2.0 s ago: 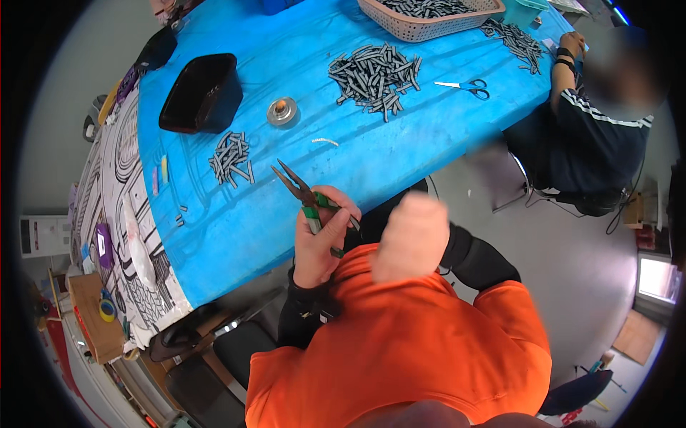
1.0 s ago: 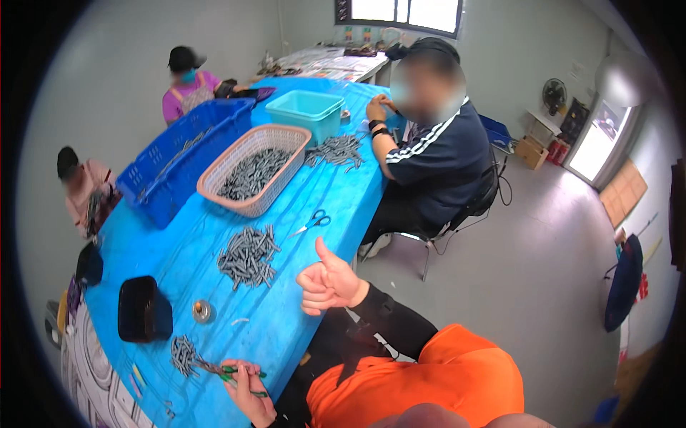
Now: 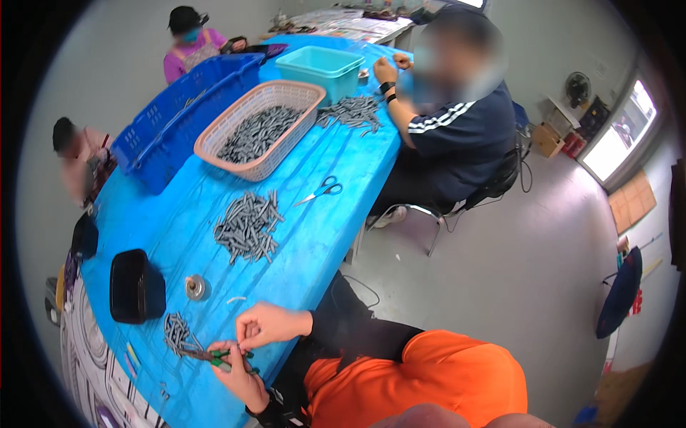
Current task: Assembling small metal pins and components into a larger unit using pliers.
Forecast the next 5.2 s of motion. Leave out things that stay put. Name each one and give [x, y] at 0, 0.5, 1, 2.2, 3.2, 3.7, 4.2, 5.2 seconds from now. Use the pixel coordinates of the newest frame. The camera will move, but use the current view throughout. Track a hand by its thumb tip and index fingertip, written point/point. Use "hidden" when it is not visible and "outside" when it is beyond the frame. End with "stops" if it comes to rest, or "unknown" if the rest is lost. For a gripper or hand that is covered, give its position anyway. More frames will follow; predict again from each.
green-handled needle-nose pliers: [212, 357] [214, 358] [218, 356] [223, 362] [223, 360] [222, 360] [222, 360] [246, 345]
short gray striped cord piece: hidden hidden [243, 339] [247, 341] [214, 270] [208, 270] [207, 270] [234, 322]
left hand: [231, 346]/[222, 343] [236, 346]/[225, 345] [237, 341]/[226, 340] [244, 344]/[231, 343] [240, 346]/[228, 341] [241, 346]/[229, 342] [241, 347]/[229, 343] [261, 343]/[255, 336]
right hand: [244, 347]/[246, 344] [244, 329]/[241, 335] [246, 338]/[244, 337] [253, 337]/[255, 334] [220, 271]/[223, 269] [212, 268]/[215, 266] [209, 269]/[212, 265] [236, 317]/[236, 318]

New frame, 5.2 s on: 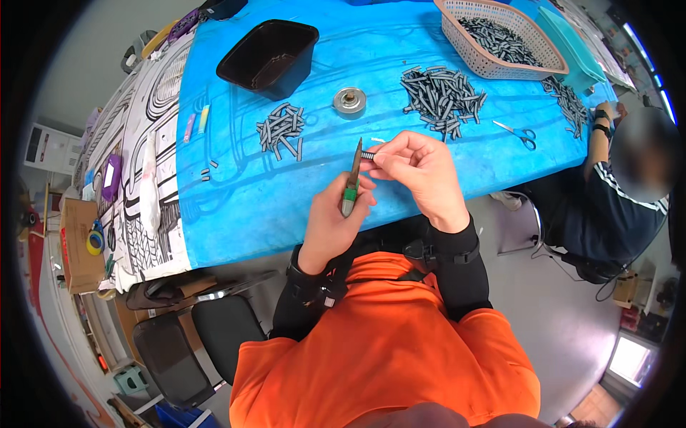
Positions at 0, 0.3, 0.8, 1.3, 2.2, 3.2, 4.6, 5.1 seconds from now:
green-handled needle-nose pliers: [352, 184] [352, 185] [315, 172] [306, 174] [308, 174] [315, 172] [307, 174] [304, 177]
short gray striped cord piece: [368, 156] [369, 159] [398, 149] hidden hidden hidden hidden hidden
short gray striped cord piece: hidden hidden hidden hidden [411, 145] [358, 181] [350, 181] [350, 179]
left hand: [368, 195]/[369, 184] [367, 194]/[370, 193] [343, 191]/[341, 171] [332, 184]/[330, 167] [339, 185]/[334, 170] [345, 179]/[340, 162] [343, 182]/[332, 166] [343, 181]/[326, 167]
right hand: [382, 155]/[380, 155] [382, 158]/[380, 158] [410, 158]/[412, 150] [495, 76]/[503, 73] [414, 144]/[415, 139] [362, 191]/[366, 186] [356, 188]/[360, 185] [357, 185]/[358, 182]

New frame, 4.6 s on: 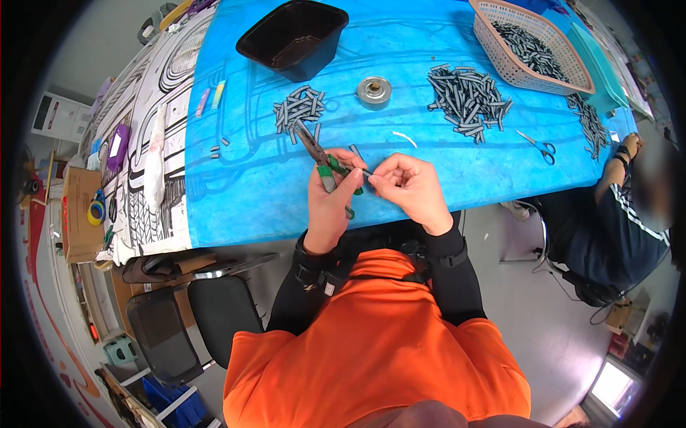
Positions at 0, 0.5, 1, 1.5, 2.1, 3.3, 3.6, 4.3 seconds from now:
green-handled needle-nose pliers: [323, 160] [320, 163] [321, 161] [324, 162] [322, 163] [368, 175] stops
short gray striped cord piece: [367, 172] [367, 170] [392, 127] [393, 83] [389, 84] [392, 151] [394, 152] [398, 155]
left hand: [359, 173]/[349, 155] [360, 171]/[343, 155] [360, 169]/[346, 150] [361, 171]/[350, 155] [358, 173]/[347, 155] [385, 193]/[387, 162] [387, 197]/[392, 163] [389, 192]/[389, 181]
right hand: [372, 180]/[376, 178] [373, 178]/[374, 174] [396, 136]/[402, 135] [401, 88]/[405, 89] [397, 89]/[399, 89] [405, 154]/[406, 153] [408, 158]/[409, 157] [408, 158]/[411, 157]

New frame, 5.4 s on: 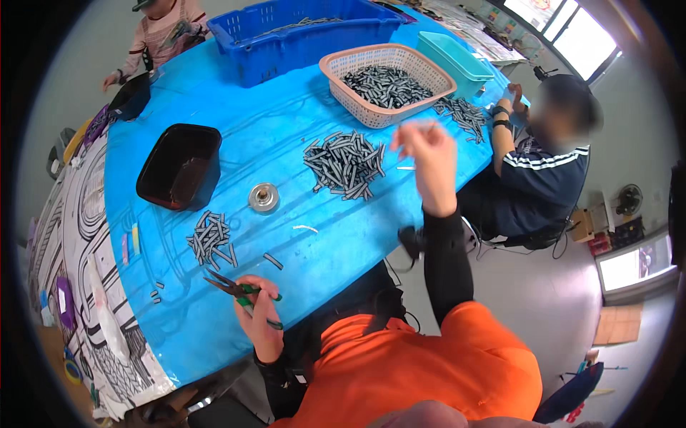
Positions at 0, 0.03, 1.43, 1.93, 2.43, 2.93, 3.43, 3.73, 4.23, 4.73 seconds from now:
green-handled needle-nose pliers: [239, 292] [239, 294] [237, 284] [240, 276] [262, 266] [247, 271] [231, 287] [229, 287] [233, 288] [235, 280]
short gray striped cord piece: [273, 261] [273, 261] [285, 281] [282, 280] [291, 270] [283, 276] [273, 285] [269, 284] [273, 284] hidden
left hand: [264, 291]/[255, 277] [265, 293]/[256, 279] [267, 284]/[256, 272] [275, 278]/[263, 268] [290, 262]/[279, 255] [278, 270]/[266, 261] [263, 284]/[251, 274] [260, 285]/[248, 275] [264, 285]/[253, 275] [266, 283]/[259, 277]
right hand: [405, 130]/[405, 130] [406, 116]/[408, 115] [294, 290]/[292, 288] [290, 283]/[289, 280] [300, 263]/[302, 260] [293, 269]/[292, 264] [360, 311]/[356, 309] [398, 304]/[397, 302] [406, 317]/[405, 316] [390, 303]/[393, 299]

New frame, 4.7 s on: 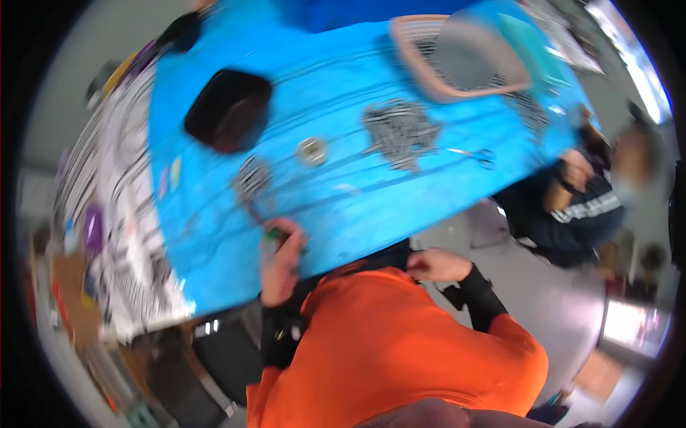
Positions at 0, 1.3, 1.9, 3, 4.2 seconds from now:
green-handled needle-nose pliers: [268, 228] [255, 209] [268, 205] [259, 207] [262, 208]
left hand: [298, 235]/[291, 229] [281, 213]/[274, 203] [295, 212]/[286, 199] [286, 212]/[277, 200] [288, 213]/[277, 199]
right hand: [408, 274]/[411, 270] [298, 220]/[300, 218] [306, 218]/[306, 217] [300, 219]/[302, 218] [300, 218]/[301, 216]

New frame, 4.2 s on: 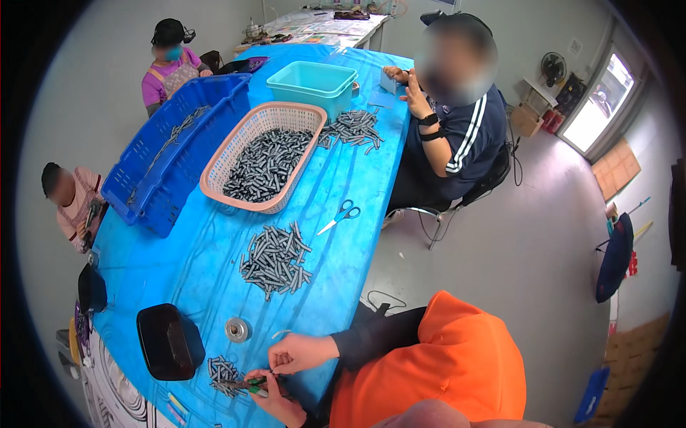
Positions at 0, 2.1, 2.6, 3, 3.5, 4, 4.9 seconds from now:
left hand: [268, 373]/[253, 370] [268, 374]/[253, 369] [267, 373]/[253, 369] [267, 373]/[254, 370] [258, 394]/[243, 380] [273, 377]/[259, 371] [271, 371]/[258, 367]

